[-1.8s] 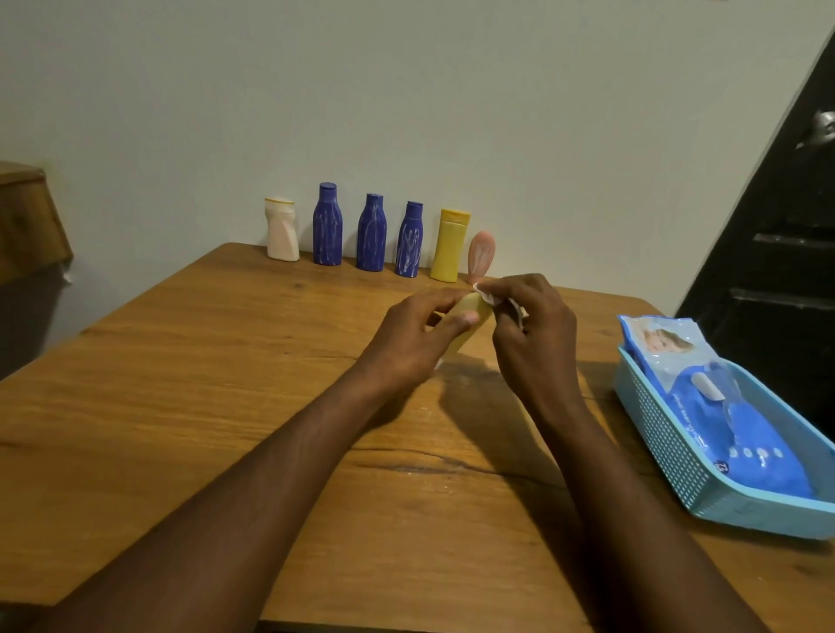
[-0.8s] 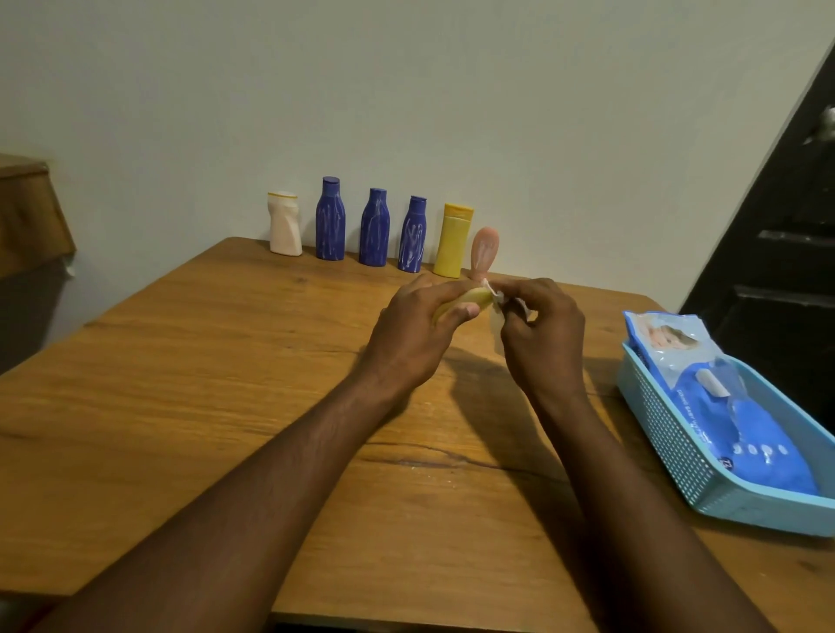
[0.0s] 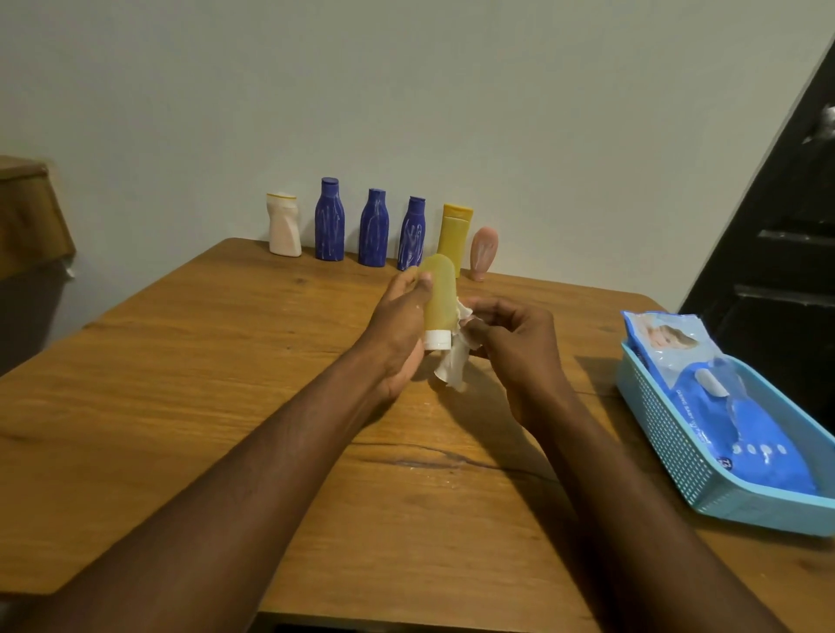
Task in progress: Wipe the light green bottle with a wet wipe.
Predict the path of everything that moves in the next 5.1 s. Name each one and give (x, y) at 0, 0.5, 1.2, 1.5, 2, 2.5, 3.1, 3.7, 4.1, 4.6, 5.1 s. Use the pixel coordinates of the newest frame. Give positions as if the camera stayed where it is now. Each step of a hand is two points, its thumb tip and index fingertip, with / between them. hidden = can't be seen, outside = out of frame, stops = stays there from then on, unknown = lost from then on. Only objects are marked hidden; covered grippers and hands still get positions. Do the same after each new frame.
light green squeeze bottle with white cap: (438, 301) (418, 297) (422, 296) (422, 306) (423, 305) (421, 309) (426, 310) stops
white wet wipe: (455, 347) (456, 350) (448, 340) (453, 330) (462, 326) (453, 321) (465, 352) (462, 343) (454, 357) (447, 339) (449, 328)
left hand: (429, 279)/(427, 269) (430, 267)/(434, 277) (427, 270)/(441, 283) (427, 271)/(431, 287) (432, 288)/(423, 297) (429, 290)/(421, 303) (433, 290)/(421, 300) (437, 289)/(421, 300) (433, 289)/(417, 299) (443, 297)/(426, 294) (439, 296)/(430, 292)
right hand: (471, 319)/(461, 302) (455, 323)/(442, 311) (454, 319)/(435, 314) (454, 307)/(445, 284) (459, 311)/(453, 290) (453, 320)/(442, 301) (461, 320)/(455, 303) (468, 310)/(467, 292) (463, 318)/(459, 305) (461, 333)/(441, 322) (446, 323)/(442, 318)

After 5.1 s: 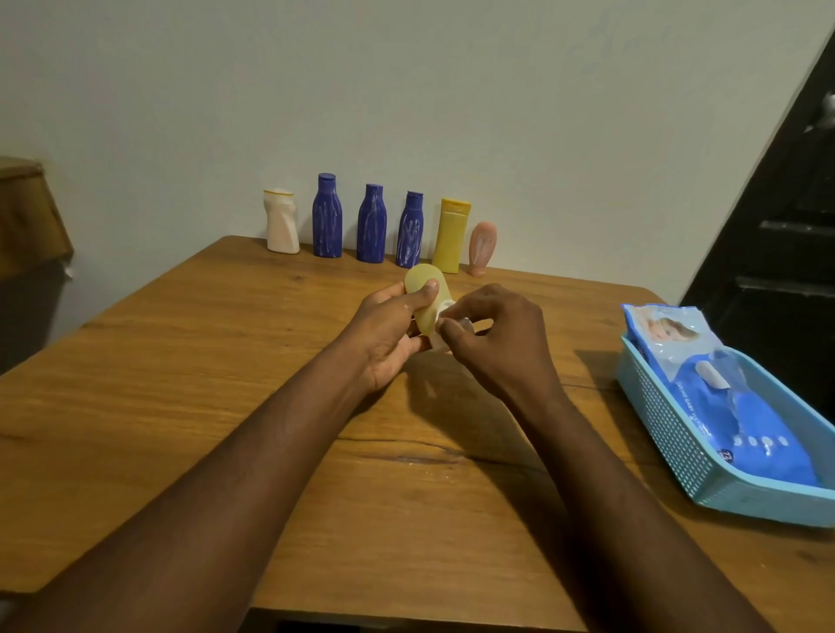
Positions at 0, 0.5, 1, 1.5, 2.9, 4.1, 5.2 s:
light green squeeze bottle with white cap: (429, 301) (463, 326) (450, 311) (459, 306) (430, 287) (463, 306) (466, 293)
white wet wipe: (447, 322) (490, 289) (479, 294) (481, 325) (454, 317) (496, 300) (520, 302)
left hand: (437, 290)/(429, 287) (470, 304)/(474, 285) (471, 311)/(484, 287) (464, 301)/(470, 271) (443, 285)/(443, 271) (461, 302)/(459, 287) (465, 292)/(454, 260)
right hand: (444, 317)/(440, 312) (488, 285)/(484, 270) (480, 298)/(471, 277) (499, 294)/(487, 282) (464, 302)/(460, 287) (503, 276)/(506, 253) (546, 274)/(536, 270)

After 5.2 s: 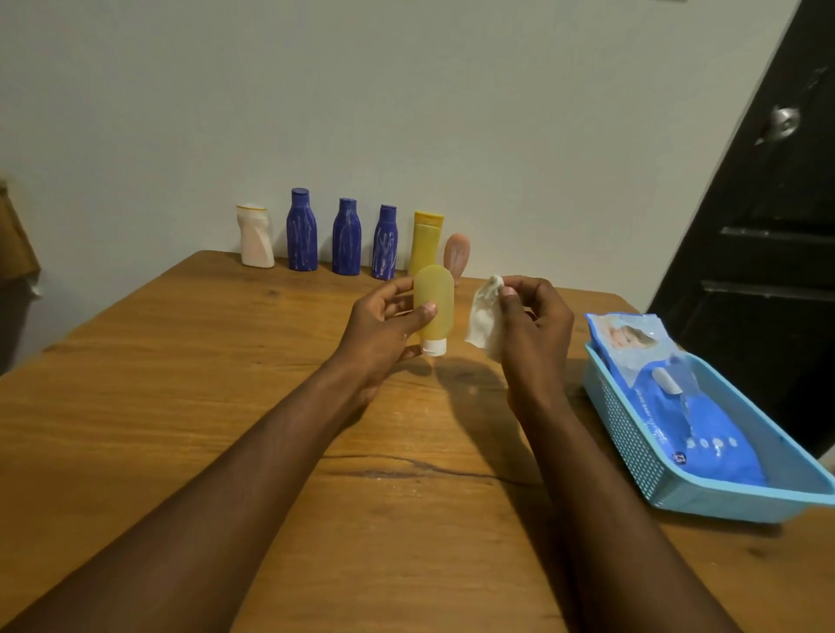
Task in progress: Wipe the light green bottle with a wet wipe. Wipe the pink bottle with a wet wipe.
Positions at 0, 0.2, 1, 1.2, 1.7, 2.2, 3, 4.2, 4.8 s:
light green squeeze bottle with white cap: (434, 308) (463, 311) (482, 318) stops
pink squeeze bottle: (455, 257) (455, 257) (455, 257) (455, 257) (455, 257) (455, 257) (458, 265) (431, 229) (392, 361)
white wet wipe: (485, 316) (502, 314) (505, 329) (504, 329) (504, 330) (511, 317) (516, 267) (494, 243) (415, 341)
left hand: (433, 307)/(422, 275) (462, 310)/(454, 280) (484, 318)/(474, 290) (486, 322)/(478, 292) (479, 336)/(472, 300) (456, 272)/(458, 254) (465, 244)/(470, 234) (444, 208)/(453, 185) (397, 325)/(404, 309)
right hand: (509, 289)/(500, 284) (526, 295)/(518, 287) (528, 313)/(522, 303) (529, 312)/(523, 303) (530, 310)/(523, 302) (538, 300)/(531, 287) (543, 248)/(537, 233) (519, 214)/(522, 195) (416, 346)/(413, 315)

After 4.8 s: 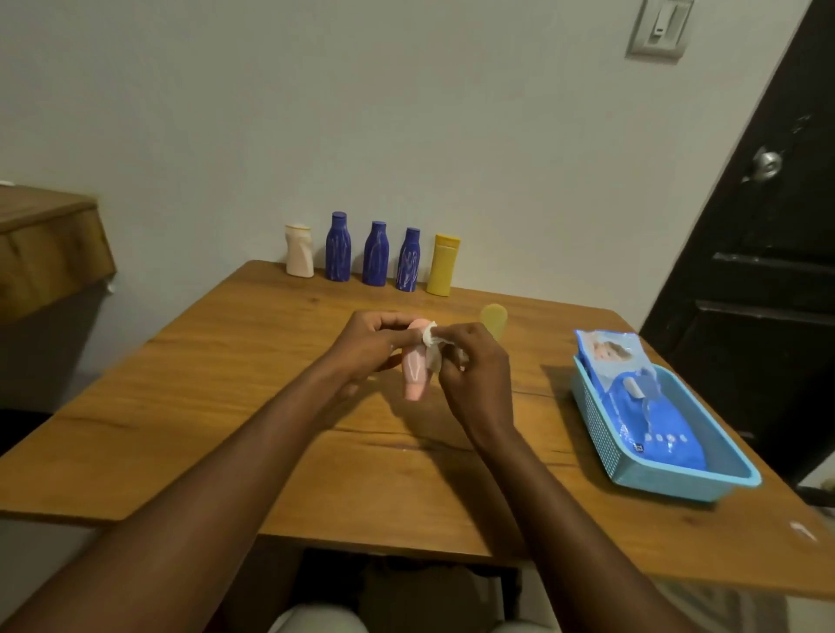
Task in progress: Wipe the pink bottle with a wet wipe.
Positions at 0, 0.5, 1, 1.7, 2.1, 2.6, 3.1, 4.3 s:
pink squeeze bottle: (416, 362) (411, 356) (400, 341) (408, 350) (408, 352) (416, 354) (415, 345) (422, 354)
white wet wipe: (434, 347) (422, 339) (404, 358) (415, 347) (415, 353) (430, 331) (417, 358) (442, 330)
left hand: (421, 334)/(426, 322) (410, 327)/(416, 322) (398, 315)/(401, 310) (406, 322)/(411, 317) (408, 321)/(413, 317) (416, 323)/(422, 319) (412, 320)/(423, 314) (424, 338)/(437, 322)
right hand: (435, 351)/(433, 327) (423, 350)/(419, 331) (401, 369)/(397, 350) (417, 353)/(411, 336) (416, 352)/(410, 341) (431, 338)/(426, 323) (418, 354)/(410, 343) (446, 329)/(442, 316)

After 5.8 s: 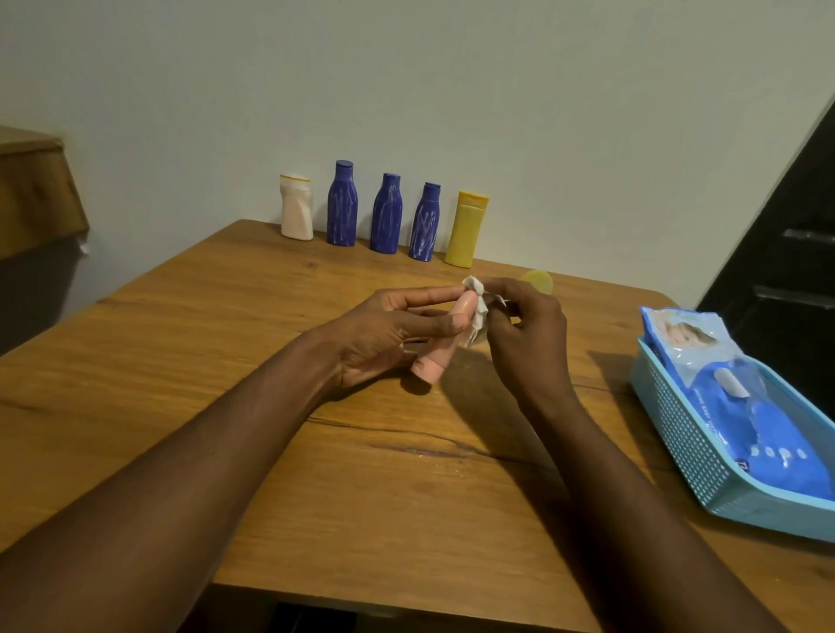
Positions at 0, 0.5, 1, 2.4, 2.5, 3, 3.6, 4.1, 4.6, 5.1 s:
pink squeeze bottle: (445, 338) (450, 318) (425, 306) (407, 302) stops
white wet wipe: (476, 309) (472, 308) (441, 330) (433, 332) (417, 329) (444, 344) (439, 347) (420, 348) (431, 345) (437, 335)
left hand: (458, 329)/(471, 296) (446, 307)/(457, 291) (419, 290)/(424, 290) (417, 291)/(397, 281) (420, 294)/(396, 282) (419, 285)/(398, 276) (413, 282)/(396, 282) (401, 286)/(387, 292) (405, 291)/(391, 288) (409, 293)/(395, 287)
right hand: (488, 300)/(476, 278) (484, 292)/(480, 273) (453, 319)/(445, 298) (438, 341)/(423, 320) (425, 347)/(407, 324) (447, 329)/(438, 305) (451, 325)/(436, 314) (433, 330)/(425, 314) (437, 326)/(432, 309) (438, 321)/(435, 305)

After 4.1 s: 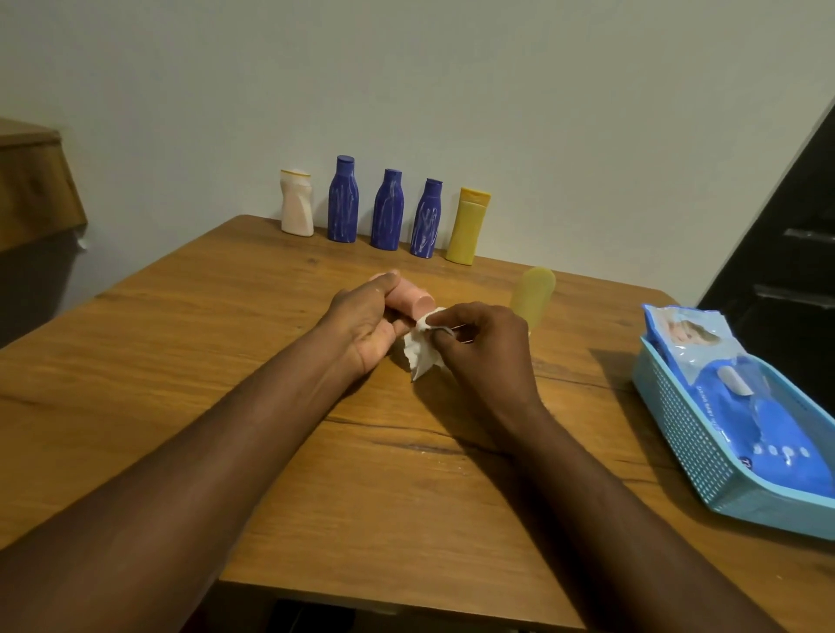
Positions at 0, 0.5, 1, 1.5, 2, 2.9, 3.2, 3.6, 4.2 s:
pink squeeze bottle: (407, 296) (409, 300) (410, 300) (407, 302) (411, 304) (437, 328) (436, 328) (418, 319) (444, 332)
white wet wipe: (423, 345) (434, 342) (440, 332) (428, 334) (445, 334) (466, 316) (460, 320) (419, 333) (470, 310)
left hand: (404, 282)/(389, 288) (407, 287)/(393, 285) (412, 289)/(397, 283) (410, 290)/(392, 288) (413, 292)/(400, 290) (456, 275)/(466, 285) (448, 278)/(463, 294) (425, 270)/(433, 287) (456, 290)/(461, 297)
right hand: (436, 326)/(428, 310) (440, 323)/(435, 306) (441, 318)/(438, 301) (426, 329)/(423, 314) (449, 309)/(441, 297) (476, 294)/(467, 271) (467, 301)/(457, 276) (425, 342)/(409, 328) (481, 292)/(474, 276)

